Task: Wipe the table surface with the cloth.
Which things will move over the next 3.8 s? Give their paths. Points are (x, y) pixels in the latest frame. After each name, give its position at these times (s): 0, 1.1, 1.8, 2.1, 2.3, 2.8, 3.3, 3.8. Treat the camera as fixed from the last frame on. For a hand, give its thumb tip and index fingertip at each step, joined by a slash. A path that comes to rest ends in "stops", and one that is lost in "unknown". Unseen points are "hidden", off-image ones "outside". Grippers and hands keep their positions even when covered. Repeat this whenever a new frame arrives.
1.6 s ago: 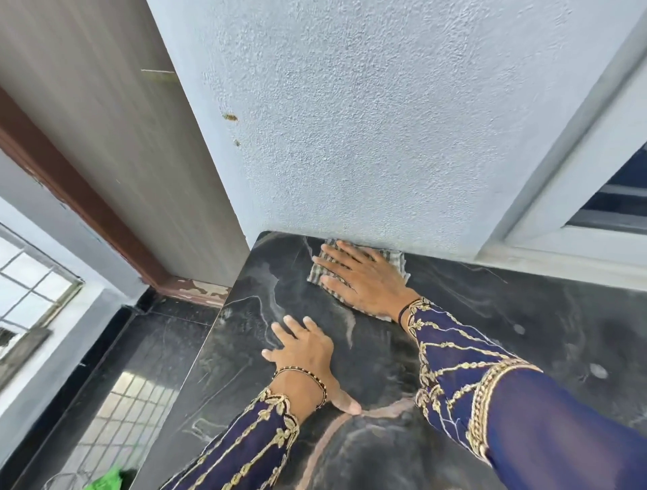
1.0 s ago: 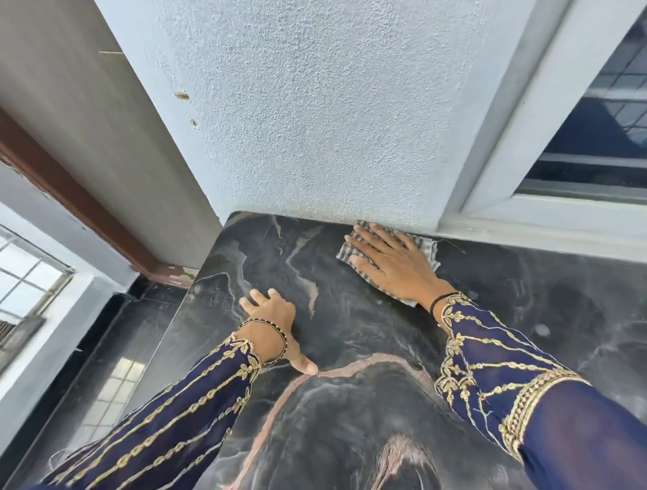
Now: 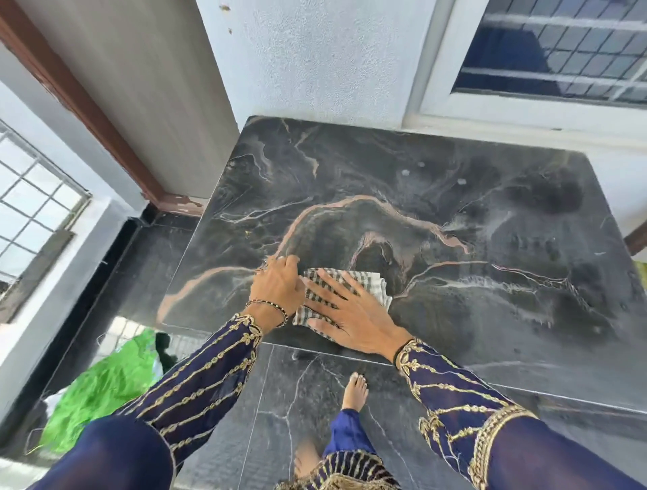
grey checked cloth: (342, 301) (384, 182) (391, 150) (434, 152) (437, 153) (426, 224) (429, 337) (468, 321)
left hand: (296, 277)/(296, 261) (376, 208)/(339, 169) (376, 206)/(338, 169) (376, 202)/(340, 166) (376, 203)/(340, 169) (372, 216)/(370, 195) (366, 300)/(377, 278) (414, 292)/(418, 287)
right hand: (315, 320)/(304, 296) (361, 186)/(351, 171) (369, 145)/(364, 131) (410, 147)/(406, 131) (413, 149)/(411, 133) (399, 231)/(393, 210) (400, 360)/(384, 329) (441, 339)/(423, 311)

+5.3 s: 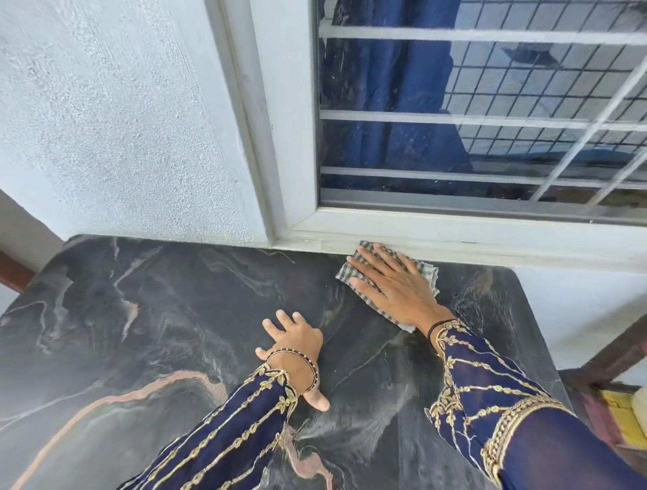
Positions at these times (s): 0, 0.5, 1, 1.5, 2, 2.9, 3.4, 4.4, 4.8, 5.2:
grey checked cloth: (390, 283) (387, 336) outside outside outside (447, 294) (494, 301) outside outside outside
left hand: (319, 408)/(296, 315) (323, 405)/(293, 319) outside outside outside (435, 418)/(383, 325) (436, 418)/(387, 330) outside outside outside
right hand: (357, 281)/(350, 254) (349, 348)/(344, 310) outside outside outside (426, 293)/(412, 267) (487, 295)/(481, 268) outside outside outside

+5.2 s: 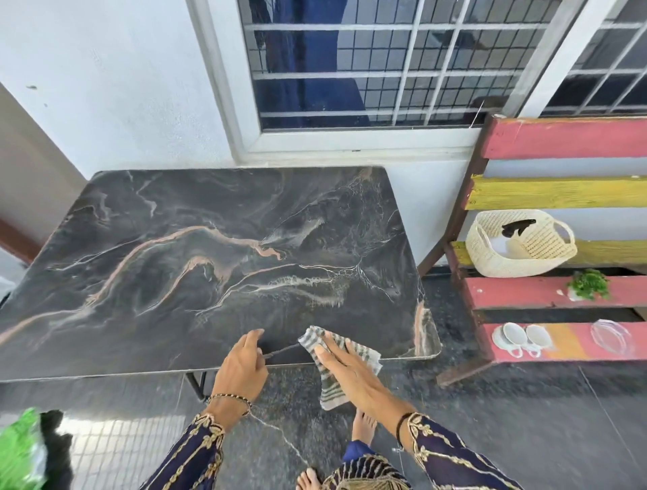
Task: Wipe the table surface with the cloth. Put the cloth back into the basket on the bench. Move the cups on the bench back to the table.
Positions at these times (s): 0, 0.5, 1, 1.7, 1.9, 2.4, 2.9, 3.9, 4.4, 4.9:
grey checked cloth: (340, 366) (373, 321) (492, 290) (531, 242) (530, 245) (516, 252) stops
white cup with saucer: (513, 335) (513, 335) (513, 335) (513, 335) (513, 335) (513, 335) (513, 334) (435, 257) (252, 279) (155, 292)
white cup with saucer: (538, 337) (538, 337) (538, 337) (538, 337) (538, 337) (538, 337) (533, 334) (468, 241) (286, 275) (228, 291)
left hand: (257, 354)/(261, 335) (366, 297)/(352, 308) (500, 256)/(491, 258) (512, 268)/(512, 266) (507, 275)/(506, 274) (517, 291)/(516, 294) (518, 331)/(507, 318) (421, 251)/(419, 247) (237, 273)/(243, 266) (141, 290)/(152, 282)
right hand: (319, 348)/(318, 331) (401, 288)/(374, 291) (511, 271)/(506, 268) (548, 225)/(545, 225) (549, 230)/(549, 224) (542, 238)/(539, 238) (534, 332)/(526, 314) (457, 253)/(459, 221) (276, 289)/(278, 251) (222, 307)/(233, 272)

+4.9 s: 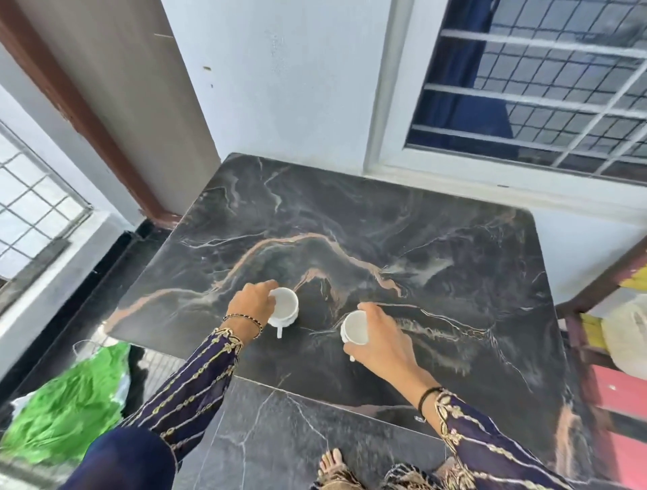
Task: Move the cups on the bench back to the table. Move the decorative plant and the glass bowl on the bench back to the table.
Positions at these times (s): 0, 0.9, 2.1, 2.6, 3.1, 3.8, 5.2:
white cup with saucer: (282, 306) hidden hidden hidden hidden (358, 337) hidden
white cup with saucer: (356, 328) (361, 329) hidden hidden hidden (396, 341) hidden
small green decorative plant: outside outside outside outside outside (631, 362) (366, 209)
clear glass bowl: outside outside outside outside outside outside (433, 209)
left hand: (268, 299)/(277, 291) (316, 286)/(310, 274) outside outside outside outside (365, 194)/(365, 192)
right hand: (346, 344)/(360, 305) (364, 338)/(384, 305) outside outside outside outside (420, 221)/(430, 195)

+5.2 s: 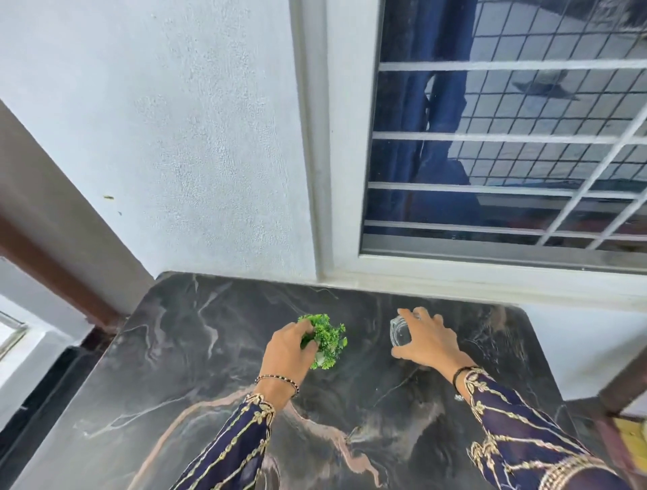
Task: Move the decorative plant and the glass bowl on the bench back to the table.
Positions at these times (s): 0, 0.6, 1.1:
small green decorative plant: (323, 340) (253, 321) (204, 295)
left hand: (313, 338)/(313, 333) (244, 319)/(248, 312) (201, 295)/(208, 286)
right hand: (393, 351)/(401, 309) (280, 343)/(289, 312) (217, 322)/(227, 298)

